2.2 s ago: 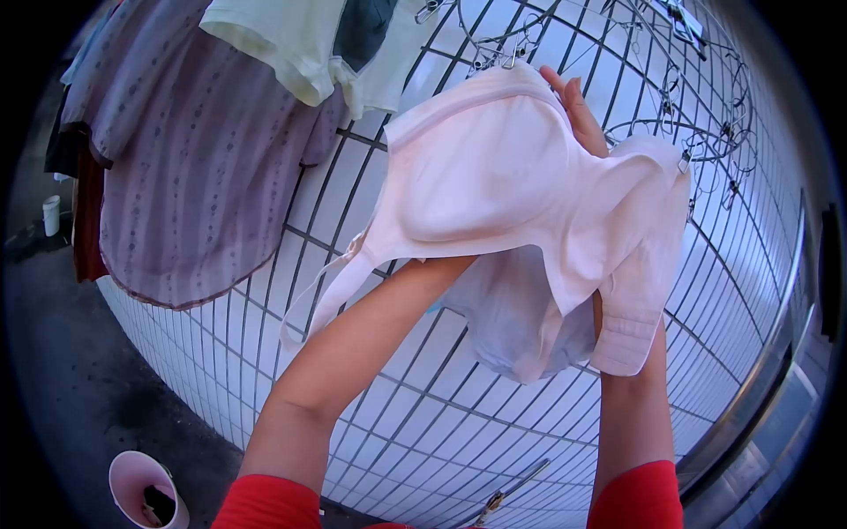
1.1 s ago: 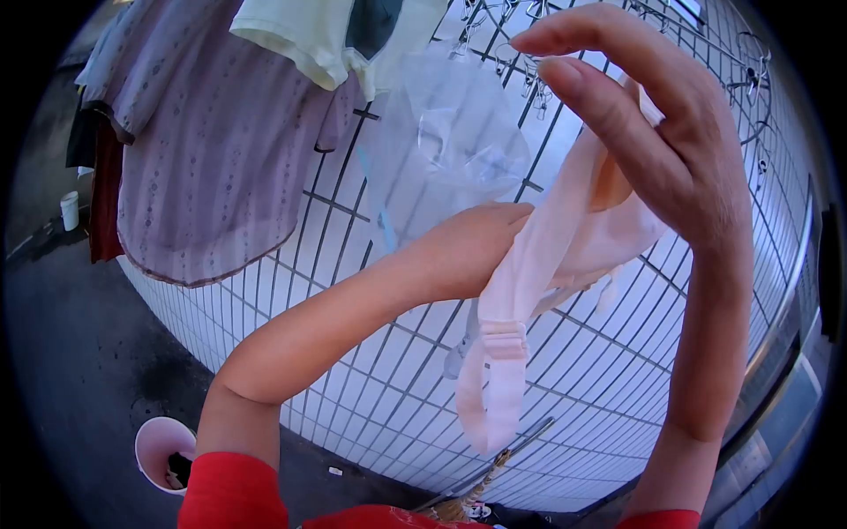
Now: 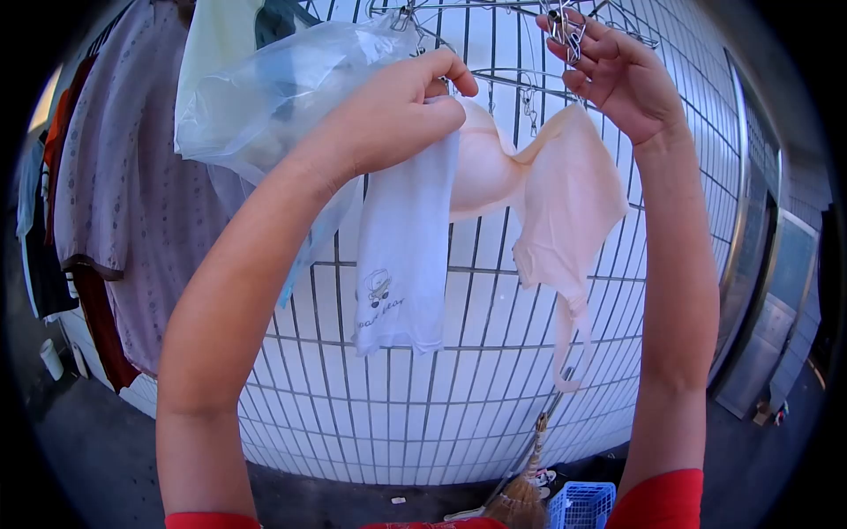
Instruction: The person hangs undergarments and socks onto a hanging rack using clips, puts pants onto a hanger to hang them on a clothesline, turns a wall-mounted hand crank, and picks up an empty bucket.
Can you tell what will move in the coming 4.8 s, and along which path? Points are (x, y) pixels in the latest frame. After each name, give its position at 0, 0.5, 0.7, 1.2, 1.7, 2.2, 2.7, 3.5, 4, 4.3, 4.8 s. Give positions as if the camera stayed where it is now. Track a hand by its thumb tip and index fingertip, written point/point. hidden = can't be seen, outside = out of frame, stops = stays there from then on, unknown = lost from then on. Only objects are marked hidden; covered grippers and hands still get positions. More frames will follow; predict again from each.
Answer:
round metal clip hanger: (516, 33) (503, 32) (493, 27) (486, 35) (501, 50) hidden hidden hidden hidden hidden hidden
white shorts with bear print: (408, 238) (487, 209) (447, 212) (413, 196) (413, 202) (403, 290) hidden hidden hidden hidden hidden
left hand: (438, 112)/(462, 98) (510, 78)/(522, 57) (489, 64)/(494, 52) (454, 27)/(459, 20) (435, 33)/(447, 20) (354, 490)/(356, 481) outside outside outside outside outside
right hand: (596, 34)/(565, 20) (570, 24)/(542, 29) (543, 17)/(521, 26) (493, 9)/(484, 18) (492, 35)/(462, 45) (416, 513)/(417, 517) outside outside outside outside outside

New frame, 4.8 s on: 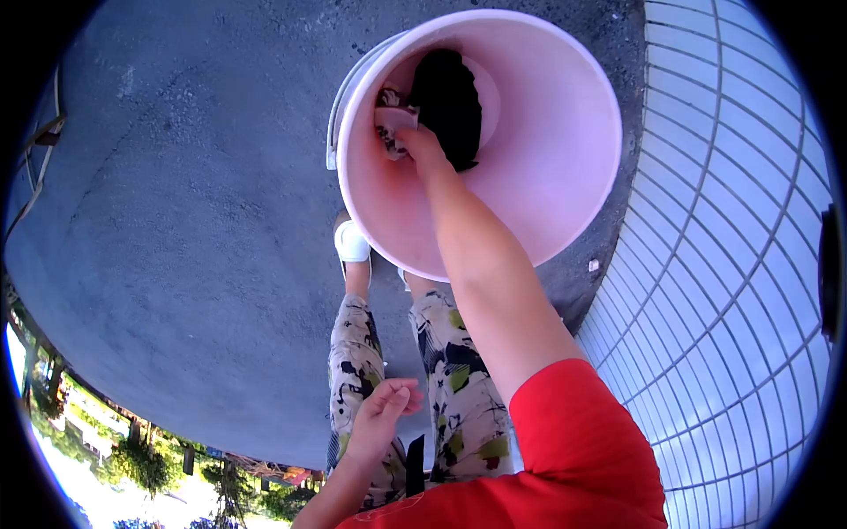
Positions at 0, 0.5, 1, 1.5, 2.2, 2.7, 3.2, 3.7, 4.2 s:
patterned socks with brown cuffs: (394, 126) (458, 189) hidden outside (350, 317) (342, 311) outside hidden hidden
pair of light blue socks: hidden hidden hidden hidden (390, 109) (429, 150) outside hidden hidden
white toe sock: hidden (425, 226) hidden outside (427, 272) (402, 272) outside hidden hidden
left hand: (403, 390)/(415, 385) (401, 376)/(406, 339) unknown
right hand: (396, 134)/(399, 125) (471, 207)/(443, 191) unknown

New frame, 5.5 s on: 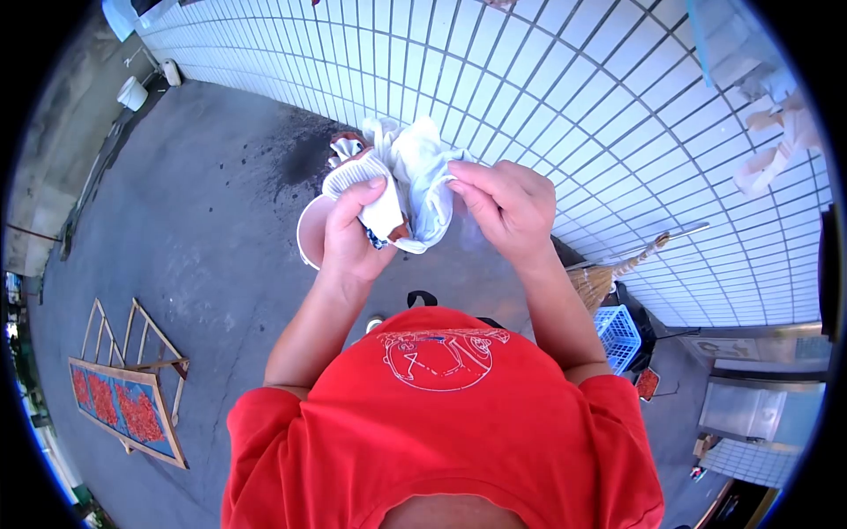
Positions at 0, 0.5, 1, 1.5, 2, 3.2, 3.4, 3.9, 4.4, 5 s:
patterned socks with brown cuffs: (363, 183) (378, 178) (388, 212) (330, 174) (333, 146) (465, 153) (531, 174) (646, 208) (713, 190) hidden
pair of light blue socks: (430, 172) (532, 181) (536, 131) (493, 178) (449, 189) (513, 217) (555, 236) (643, 250) (701, 246) (814, 282)
white toe sock: hidden hidden (430, 221) (377, 190) (374, 195) hidden hidden hidden hidden hidden
left hand: (377, 170)/(389, 145) (386, 170)/(403, 142) (408, 226)/(426, 202) (361, 175)/(378, 154) (388, 156)/(378, 146) (499, 191)/(482, 183) (557, 214)/(545, 197) (656, 231)/(651, 217) (720, 231)/(713, 204) unknown
right hand: (453, 188)/(459, 174) (592, 161)/(581, 158) (629, 70)/(616, 58) (500, 155)/(503, 153) (494, 164)/(497, 165) (554, 196)/(561, 197) (586, 230)/(592, 229) (654, 238)/(668, 231) (722, 226)/(721, 220) unknown

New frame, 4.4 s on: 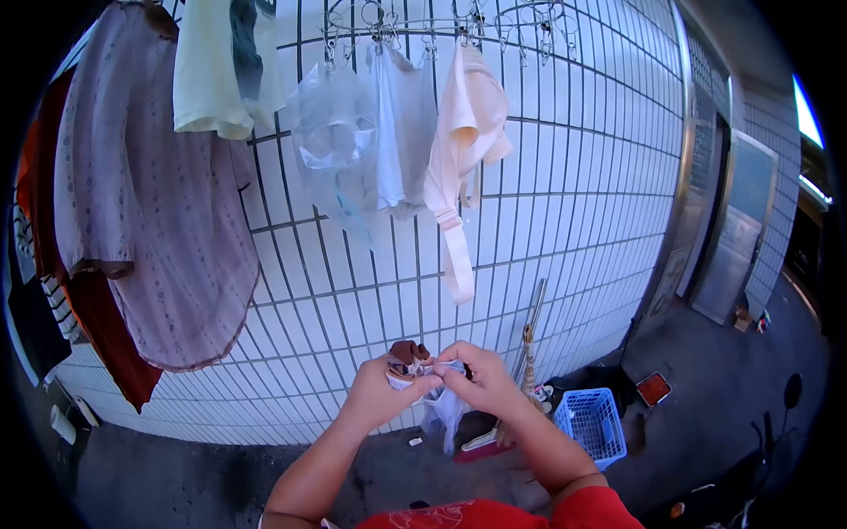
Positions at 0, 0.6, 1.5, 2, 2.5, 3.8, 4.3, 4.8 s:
patterned socks with brown cuffs: (406, 362) (572, 164) (518, 76) (519, 66) (521, 63) (523, 227) (473, 341) (452, 350)
pair of light blue socks: (446, 401) (582, 245) (542, 151) (535, 146) (543, 147) (583, 162) stops
white toe sock: hidden hidden hidden hidden hidden (539, 227) (514, 305) (486, 335)
white toe sock: hidden hidden hidden hidden hidden (552, 252) (508, 355) (494, 355)
left hand: (437, 383)/(426, 363) (588, 190)/(563, 191) (535, 98)/(522, 97) (533, 91)/(515, 87) (536, 89)/(512, 85) (504, 183)/(529, 202) (484, 323)/(488, 311) (457, 333)/(463, 321)
right hand: (442, 373)/(442, 364) (619, 159)/(600, 155) (542, 46)/(532, 54) (530, 48)/(531, 57) (526, 49)/(526, 58) (555, 227)/(553, 210) (533, 264)/(526, 259) (491, 324)/(489, 315)

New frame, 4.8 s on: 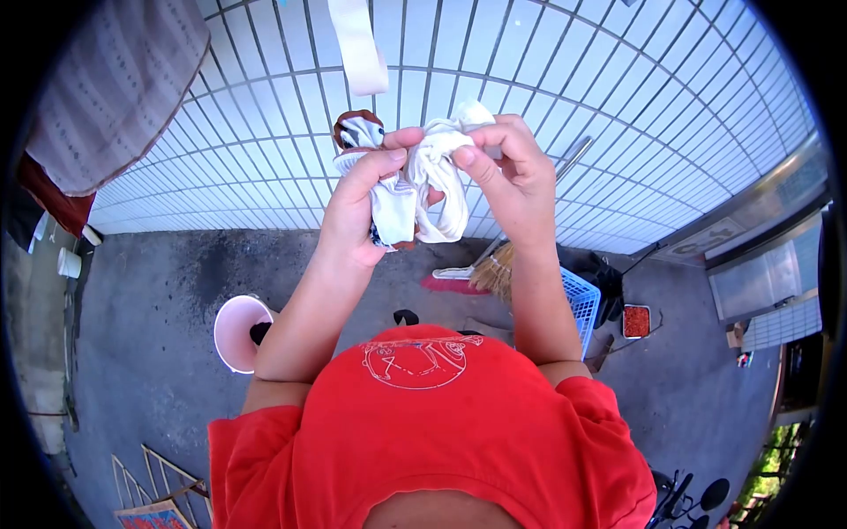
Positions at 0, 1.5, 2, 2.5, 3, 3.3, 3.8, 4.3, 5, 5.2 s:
patterned socks with brown cuffs: (375, 179) (411, 238) (378, 167) (418, 175) (404, 165) (447, 184) (609, 48) hidden hidden hidden
white toe sock: (443, 172) (442, 177) (448, 233) (442, 231) (434, 229) (459, 244) (616, 203) hidden hidden hidden
white toe sock: (443, 212) (446, 148) (458, 256) (433, 249) (466, 202) (464, 257) (600, 222) hidden hidden hidden
left hand: (391, 153)/(413, 135) (411, 219)/(414, 184) (440, 193)/(430, 177) (454, 191)/(448, 151) (446, 191)/(441, 168) (471, 208)/(454, 177) (662, 110)/(621, 81) unknown
right hand: (457, 157)/(461, 140) (464, 158)/(453, 161) (465, 174)/(455, 158) (470, 184)/(469, 168) (510, 159)/(511, 165) (475, 223)/(484, 180) (677, 105)/(668, 85) unknown

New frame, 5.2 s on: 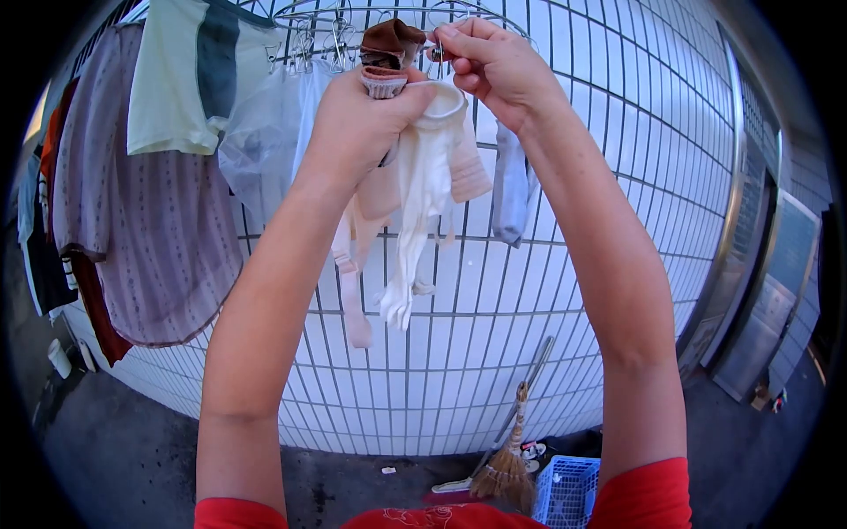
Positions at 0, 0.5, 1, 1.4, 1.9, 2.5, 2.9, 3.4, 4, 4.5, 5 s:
round metal clip hanger: (397, 26) (401, 25) (407, 20) (390, 13) outside (375, 24) (386, 22) (385, 25) hidden hidden hidden
patterned socks with brown cuffs: (388, 61) (393, 57) (378, 83) (348, 102) (336, 18) (332, 48) (344, 43) (350, 44) (402, 290) (364, 312) (352, 301)
white toe sock: (423, 198) (421, 198) (465, 200) (513, 175) stops
white toe sock: (410, 212) (405, 211) (441, 206) (419, 204) (393, 168) (371, 179) (383, 170) (390, 169) (444, 199) (434, 244) (447, 242)
left hand: (432, 94)/(419, 89) (423, 81)/(408, 83) (433, 91)/(419, 103) (414, 126)/(415, 120) (404, 37)/(399, 34) (378, 70)/(380, 66) (395, 63)/(392, 60) (386, 47)/(400, 41) (455, 320)/(420, 268) (404, 307)/(405, 299) (391, 304)/(390, 297)
right hand: (444, 29)/(438, 39) (449, 31)/(445, 41) (471, 33)/(475, 53) (494, 6)/outside outside outside/(408, 14) (423, 6)/(421, 14) (420, 13)/(417, 25) (452, 243)/(457, 235) (452, 282)/(446, 260) (497, 256)/(484, 260)

